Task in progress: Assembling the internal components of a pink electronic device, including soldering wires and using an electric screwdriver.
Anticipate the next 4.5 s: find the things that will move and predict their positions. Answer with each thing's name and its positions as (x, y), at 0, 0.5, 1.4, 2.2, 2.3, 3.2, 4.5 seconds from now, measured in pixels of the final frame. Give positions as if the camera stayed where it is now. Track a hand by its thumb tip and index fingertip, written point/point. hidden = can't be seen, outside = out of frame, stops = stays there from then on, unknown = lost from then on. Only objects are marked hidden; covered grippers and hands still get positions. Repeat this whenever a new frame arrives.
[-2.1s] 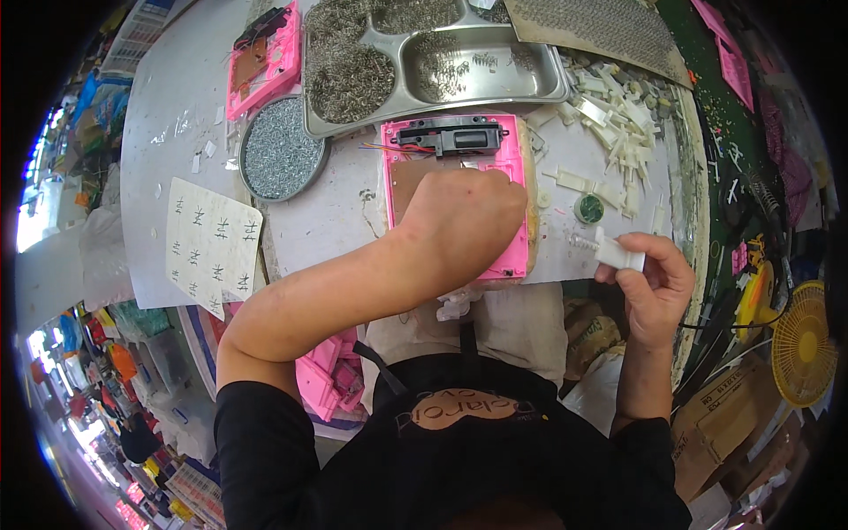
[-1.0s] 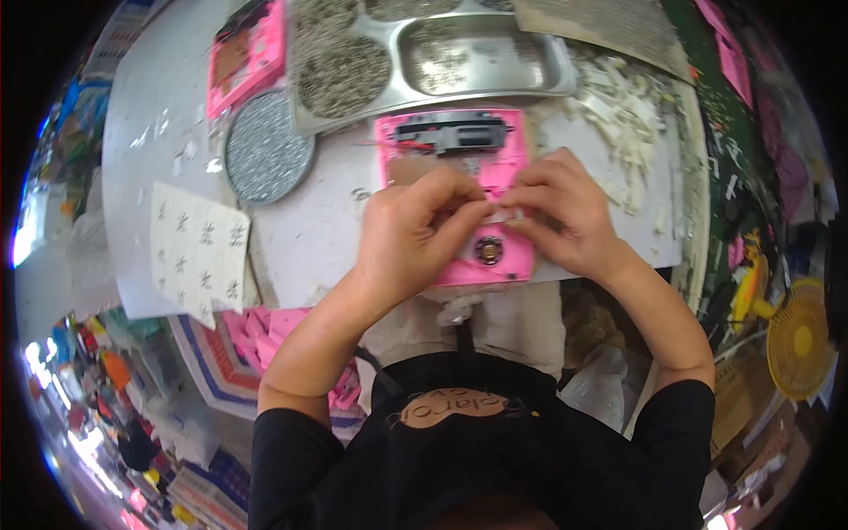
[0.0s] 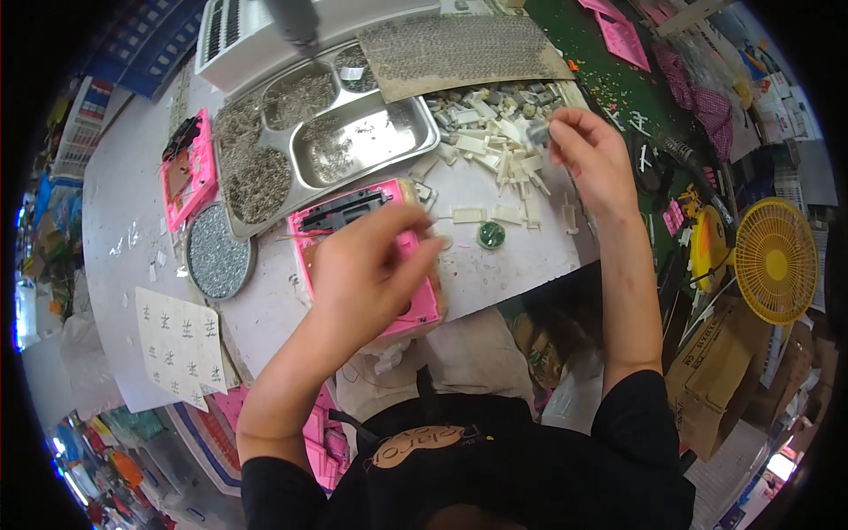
small gray metal solenoid: (539, 134) (503, 212) (549, 208) (506, 227) (505, 226) (434, 307) (445, 306)
left hand: (430, 241)/(421, 224) (483, 233)/(467, 233) (443, 81)/(436, 75) (407, 306)/(408, 297) (400, 327)/(400, 317) (424, 335)/(404, 313) (397, 302)/(385, 279)
right hand: (551, 128)/(545, 124) (519, 209)/(508, 187) (543, 228)/(539, 186) (516, 245)/(498, 216) (516, 242)/(497, 216) (441, 328)/(412, 289) (459, 309)/(440, 302)

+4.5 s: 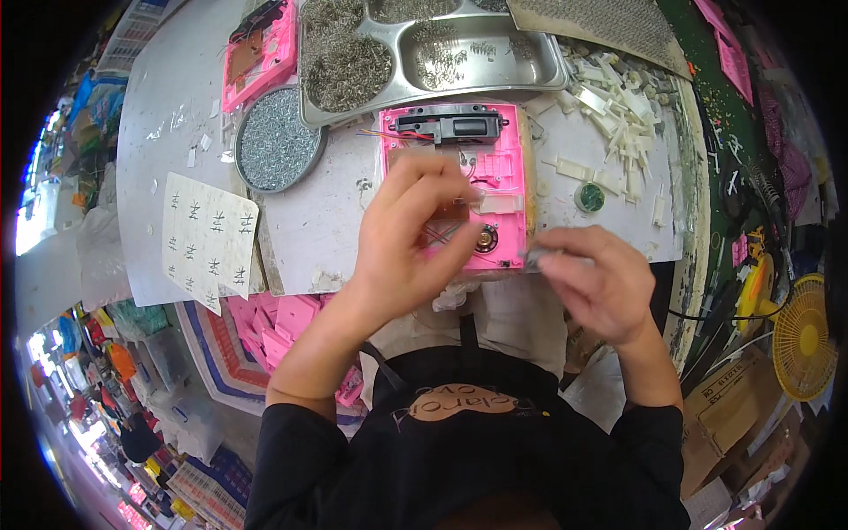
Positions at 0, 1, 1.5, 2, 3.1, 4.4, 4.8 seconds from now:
small gray metal solenoid: (538, 257) (509, 163) (510, 164) hidden (504, 164) stops
red and black wire pair: (390, 134) (424, 154) (424, 155) (406, 157) hidden hidden hidden
left hand: (484, 237)/(481, 208) (417, 195)/(421, 184) (421, 203)/(424, 191) (411, 172)/(402, 163) (409, 202)/(412, 188) (477, 154)/(476, 149) (493, 169)/(490, 162)
right hand: (549, 264)/(542, 251) (515, 176)/(516, 150) (520, 175)/(518, 152) (468, 162)/(461, 147) (441, 153)/(431, 145) (757, 239)/(762, 231) (790, 246)/(788, 236)

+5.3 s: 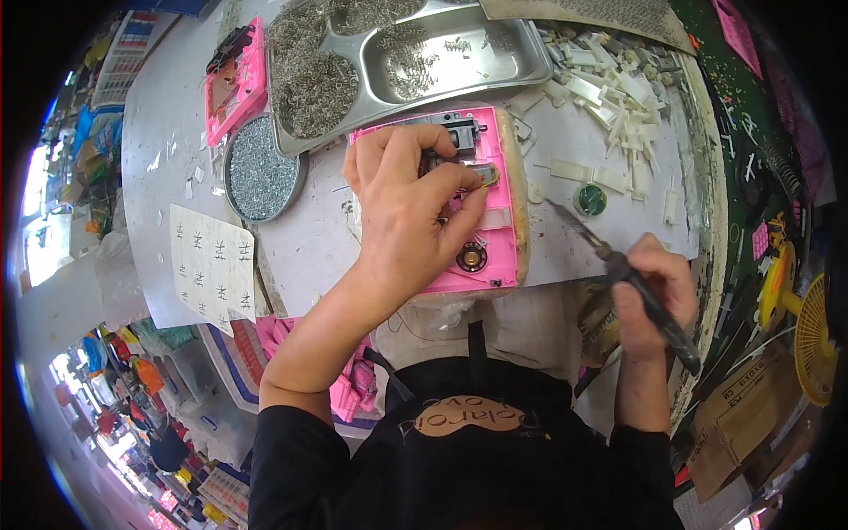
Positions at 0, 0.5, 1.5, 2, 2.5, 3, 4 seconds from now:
black-handled soldering iron: (628, 278) (590, 264) (599, 265) (590, 248) (587, 239) (586, 235) (610, 240)
right hand: (610, 288)/(630, 257) (567, 268)/(584, 238) (574, 269)/(596, 242) (563, 249)/(583, 221) (562, 242)/(577, 212) (559, 237)/(572, 205) (581, 241)/(600, 210)

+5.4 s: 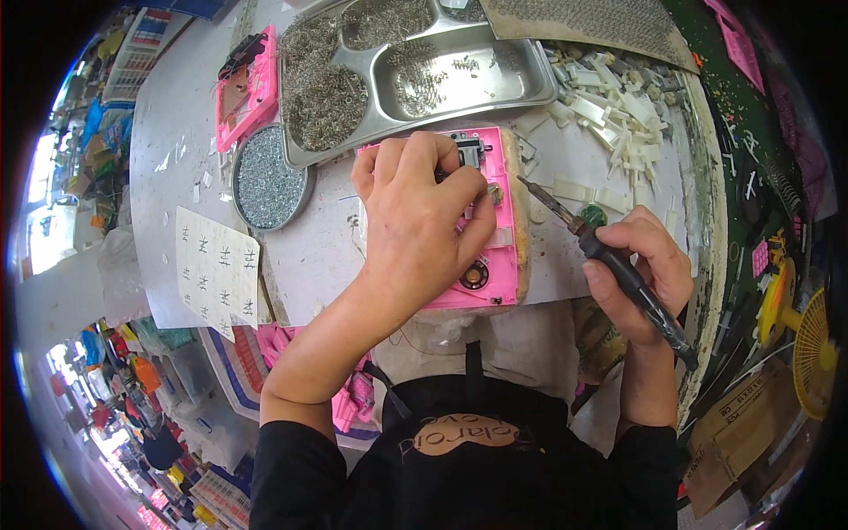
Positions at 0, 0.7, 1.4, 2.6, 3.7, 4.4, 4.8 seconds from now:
black-handled soldering iron: (611, 262) (612, 262) (610, 248) (484, 148) (582, 214) (539, 250) (544, 249)
red and black wire pair: hidden hidden (398, 188) (438, 171) (434, 183) (436, 179) (438, 177)
left hand: (478, 203)/(472, 196) (481, 201)/(471, 192) (363, 203)/(360, 197) (429, 183)/(428, 173) (427, 189)/(420, 185) stops
right hand: (582, 263)/(601, 232) (586, 267)/(604, 231) (589, 241)/(608, 200) (453, 169)/(433, 94) (553, 218)/(573, 165) (522, 253)/(523, 225) (530, 256)/(527, 232)

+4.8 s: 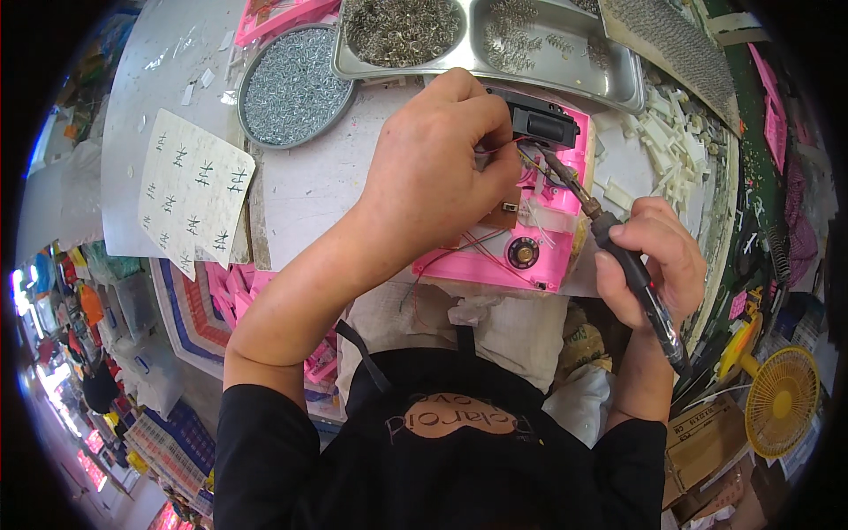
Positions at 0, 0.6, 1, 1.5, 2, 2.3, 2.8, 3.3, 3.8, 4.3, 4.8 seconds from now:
black-handled soldering iron: (619, 249) (613, 238) (613, 232) (615, 236) (648, 266) (659, 267) (669, 269) (675, 275) (627, 197) (651, 228) (619, 304)
red and black wire pair: (517, 140) (512, 142) (512, 140) (508, 143) (505, 146) (505, 141) stops
left hand: (499, 147)/(493, 141) (500, 145)/(489, 141) (503, 143)/(489, 143) (503, 144)/(492, 142) (502, 141)/(490, 142) (499, 141)/(485, 144) (528, 163)/(523, 148) (529, 197)/(554, 181) (528, 201)/(527, 190) (524, 216)/(530, 205) (508, 232)/(523, 221)
right hand: (595, 250)/(616, 229) (597, 236)/(608, 213) (594, 229)/(609, 208) (595, 232)/(613, 209) (629, 270)/(657, 245) (638, 272)/(668, 247) (647, 273)/(678, 249) (655, 278)/(684, 256) (584, 218)/(615, 161) (603, 246)/(638, 202) (611, 314)/(617, 286)

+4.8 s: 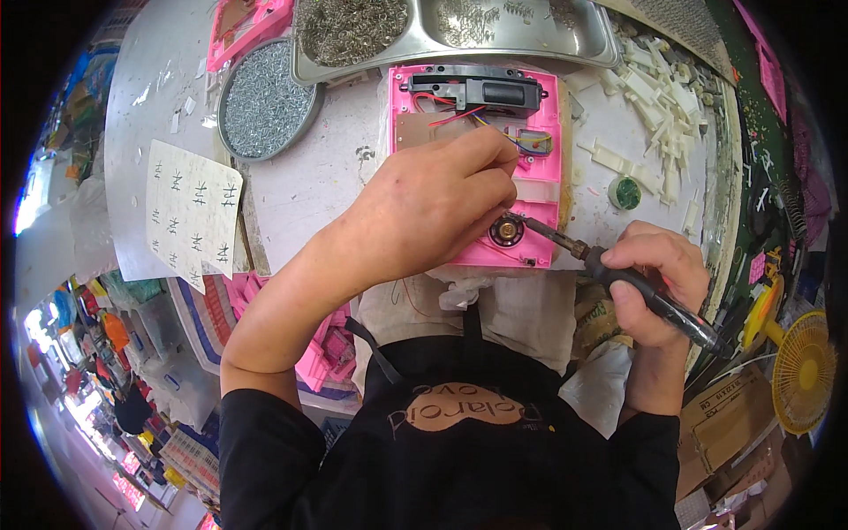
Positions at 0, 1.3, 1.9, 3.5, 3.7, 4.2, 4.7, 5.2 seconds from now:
black-handled soldering iron: (616, 274) (619, 276) (632, 283) hidden hidden hidden hidden hidden
left hand: (490, 209)/(502, 196) (493, 215)/(499, 204) (493, 216)/(499, 205) (469, 208)/(491, 195) (476, 209)/(501, 193) (467, 206)/(492, 186) (503, 172)/(530, 147) (507, 173)/(527, 151)
right hand: (610, 285)/(611, 254) (615, 289)/(615, 255) (628, 295)/(630, 262) (516, 244)/(535, 233) (512, 242)/(530, 231) (552, 183)/(574, 179) (545, 152)/(570, 159) (560, 139)/(564, 148)

